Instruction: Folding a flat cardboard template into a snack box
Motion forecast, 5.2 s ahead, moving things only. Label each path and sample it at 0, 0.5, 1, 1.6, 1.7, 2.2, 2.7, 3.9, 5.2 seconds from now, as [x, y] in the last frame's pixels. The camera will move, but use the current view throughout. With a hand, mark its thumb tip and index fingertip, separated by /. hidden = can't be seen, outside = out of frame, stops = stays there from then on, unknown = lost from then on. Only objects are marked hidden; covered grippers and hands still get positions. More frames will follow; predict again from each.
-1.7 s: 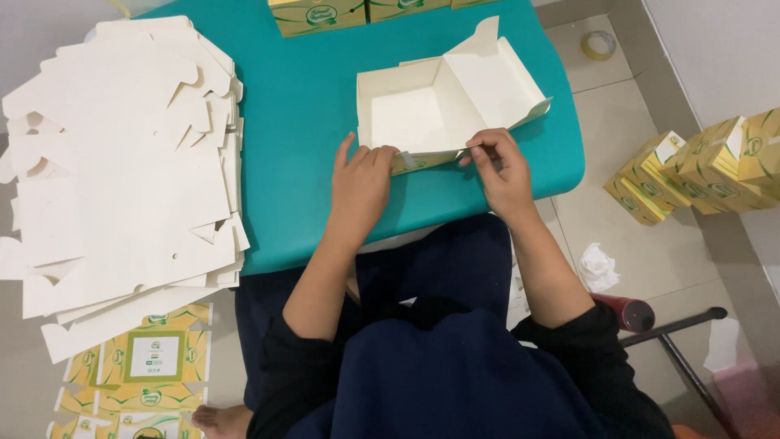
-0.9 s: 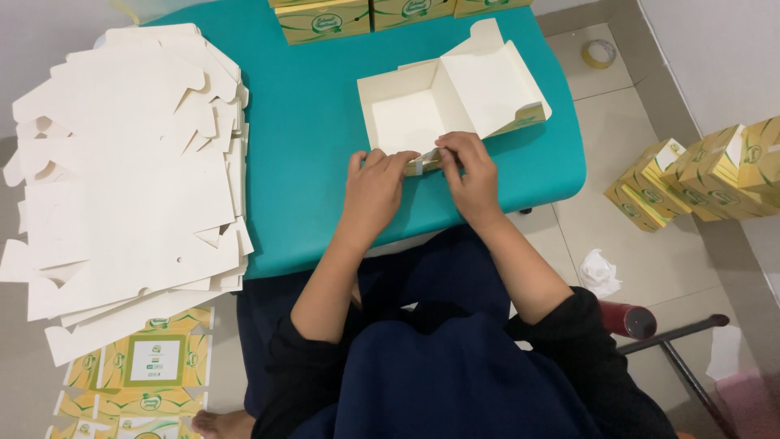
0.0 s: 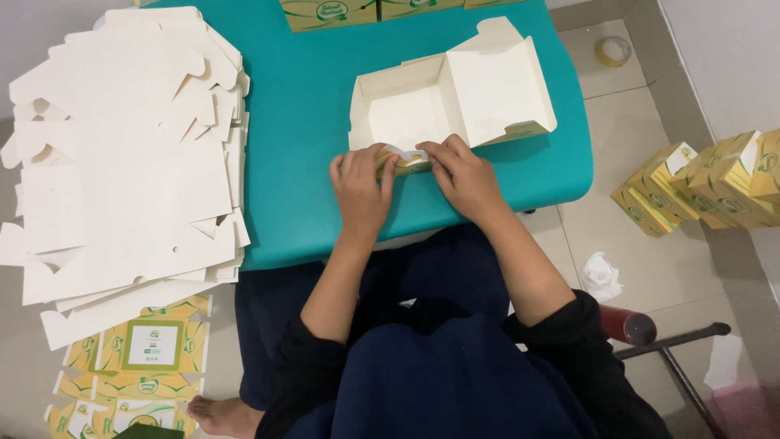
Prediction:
yellow and white snack box: [441, 102] [446, 99] [442, 96] [417, 130] [416, 121] [400, 66] [408, 72] [410, 77] [402, 55]
left hand: [397, 153]/[386, 143] [422, 165]/[419, 132] [423, 175]/[417, 134] [348, 115]/[354, 108] [343, 92]/[359, 89] [366, 56]/[337, 16] [360, 63]/[345, 23] [365, 69]/[344, 20] [380, 76]/[372, 44]
right hand: [435, 161]/[420, 150] [434, 161]/[424, 156] [420, 166]/[417, 150] [499, 79]/[474, 89] [485, 60]/[463, 71] [454, 33]/[436, 17] [460, 55]/[453, 27] [464, 75]/[452, 41] [454, 60]/[441, 27]

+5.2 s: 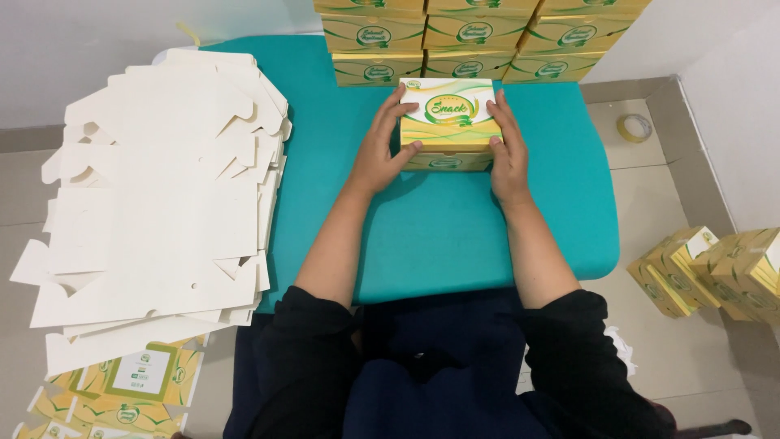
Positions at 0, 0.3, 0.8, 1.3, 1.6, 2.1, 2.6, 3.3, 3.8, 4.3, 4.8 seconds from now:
yellow and white snack box: [447, 122] [448, 121] [448, 122] [447, 122] [446, 121] [432, 122] outside outside hidden hidden hidden
flat cardboard box template: [156, 195] [156, 195] [156, 195] [156, 195] [156, 195] [156, 195] [156, 195] [156, 195] [156, 195] [153, 183] [132, 175]
left hand: [423, 139]/[419, 108] [422, 140]/[423, 108] [411, 142]/[422, 108] [412, 138]/[410, 95] [416, 140]/[411, 90] [416, 157]/[379, 101] [287, 20]/outside outside [173, 189]/[154, 159] [148, 289]/[121, 256] [132, 289]/[93, 245]
right hand: [498, 133]/[488, 101] [494, 134]/[490, 101] [500, 138]/[494, 101] [500, 136]/[497, 100] [492, 139]/[496, 99] [464, 159]/[476, 99] [391, 21]/outside outside [280, 199]/[263, 171] [229, 268]/[214, 257] [208, 251]/[167, 247]

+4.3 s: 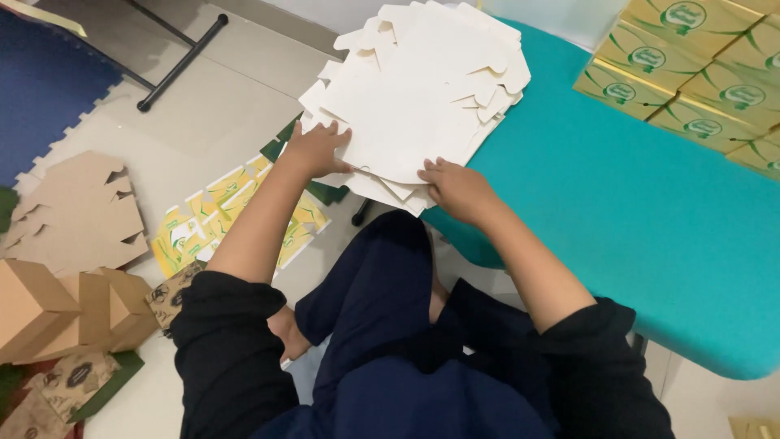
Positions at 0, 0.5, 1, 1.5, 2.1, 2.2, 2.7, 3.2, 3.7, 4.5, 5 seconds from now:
flat cardboard box template: [414, 95] [425, 79] [580, 164] [644, 222] [631, 201] [630, 201] [627, 203] [627, 200] [630, 203] [632, 227] [615, 222]
left hand: [354, 167]/[350, 133] [361, 158]/[357, 111] [487, 190]/[523, 183] [567, 245]/[563, 224] [598, 252]/[597, 217] [597, 252]/[596, 217] [593, 254]/[594, 220] [592, 254]/[594, 219] [558, 247]/[559, 204] [558, 218]/[564, 180] [554, 279]/[572, 245]
right hand: [433, 189]/[423, 174] [452, 162]/[434, 140] [679, 286]/[655, 264] [701, 299]/[718, 302] [649, 263]/[660, 264] [649, 265]/[658, 263] [656, 268]/[659, 268] [652, 277]/[660, 270] [633, 299]/[664, 289] [680, 269]/[679, 250] [639, 244]/[637, 224]

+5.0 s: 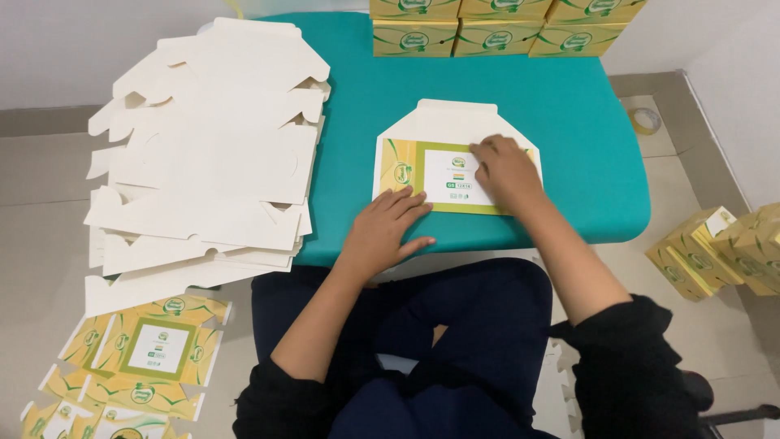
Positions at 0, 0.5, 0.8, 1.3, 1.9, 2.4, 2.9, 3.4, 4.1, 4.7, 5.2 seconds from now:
flat cardboard box template: [456, 161] [456, 159] [457, 161] [457, 156] [461, 155] [474, 147] [469, 134] [467, 132] [469, 128] [534, 79] [492, 134]
left hand: [434, 243]/[431, 204] [452, 256]/[425, 202] [445, 258]/[427, 202] [424, 218]/[412, 177] [418, 205]/[378, 131] [412, 189]/[373, 128] [412, 187]/[405, 155] [422, 197]/[414, 190] [420, 195]/[416, 186] [408, 186]/[409, 162] [397, 179]/[406, 138]
right hand: [484, 167]/[474, 151] [501, 215]/[491, 199] [452, 219]/[445, 202] [489, 213]/[484, 201] [492, 217]/[484, 199] [465, 230]/[462, 209] [450, 188]/[458, 162] [445, 204]/[435, 194] [507, 201]/[495, 195] [606, 106]/[605, 97] [476, 194]/[462, 181]

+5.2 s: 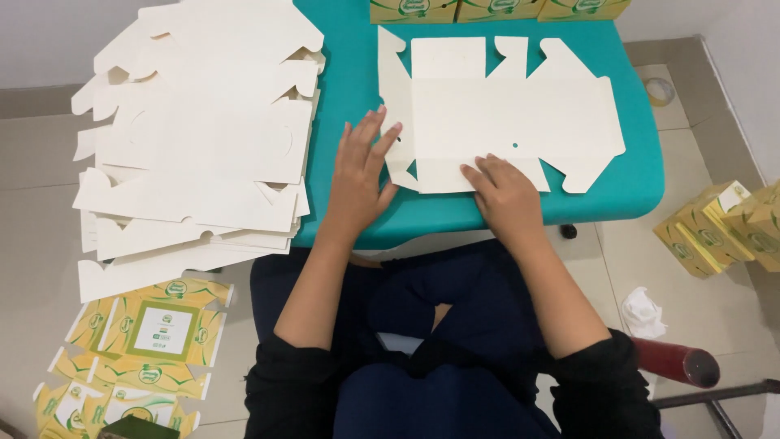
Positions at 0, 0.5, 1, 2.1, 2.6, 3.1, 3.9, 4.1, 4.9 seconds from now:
left hand: [393, 166]/[402, 122] [375, 157]/[360, 126] [391, 171]/[397, 157] [402, 180]/[401, 152] [404, 182]/[405, 153] [404, 186]/[411, 155] [434, 185]/[421, 155] stops
right hand: [477, 180]/[462, 166] [400, 184]/[406, 157] [397, 185]/[405, 157] [406, 184]/[408, 158] [409, 183]/[412, 162] [418, 211]/[416, 186] [451, 153]/[455, 144] [437, 163]/[441, 157] [473, 163]/[475, 164]

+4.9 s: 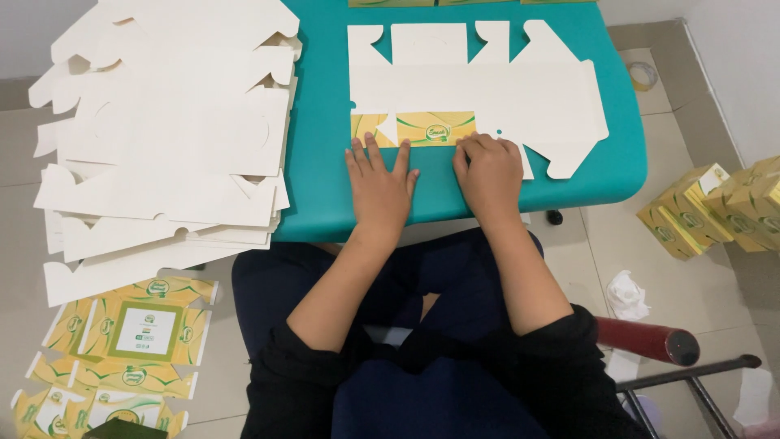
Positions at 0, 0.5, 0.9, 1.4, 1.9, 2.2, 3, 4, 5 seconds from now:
flat cardboard box template: [473, 98] [472, 97] [471, 93] [471, 94] [473, 95] [473, 96] [473, 95] [473, 90] [430, 110]
left hand: [419, 171]/[405, 140] [418, 169]/[404, 141] [416, 168]/[402, 139] [416, 170]/[402, 141] [417, 171]/[403, 142] [417, 171]/[403, 141] [418, 172]/[404, 141] [418, 171]/[405, 141] [498, 235]/[496, 174]
right hand: [459, 147]/[461, 148] [444, 165]/[457, 147] [462, 201]/[479, 179] [475, 163]/[489, 143] [475, 159]/[484, 142] [476, 166]/[487, 144] [493, 202]/[525, 180] [540, 145]/[569, 133] [494, 200]/[523, 171]

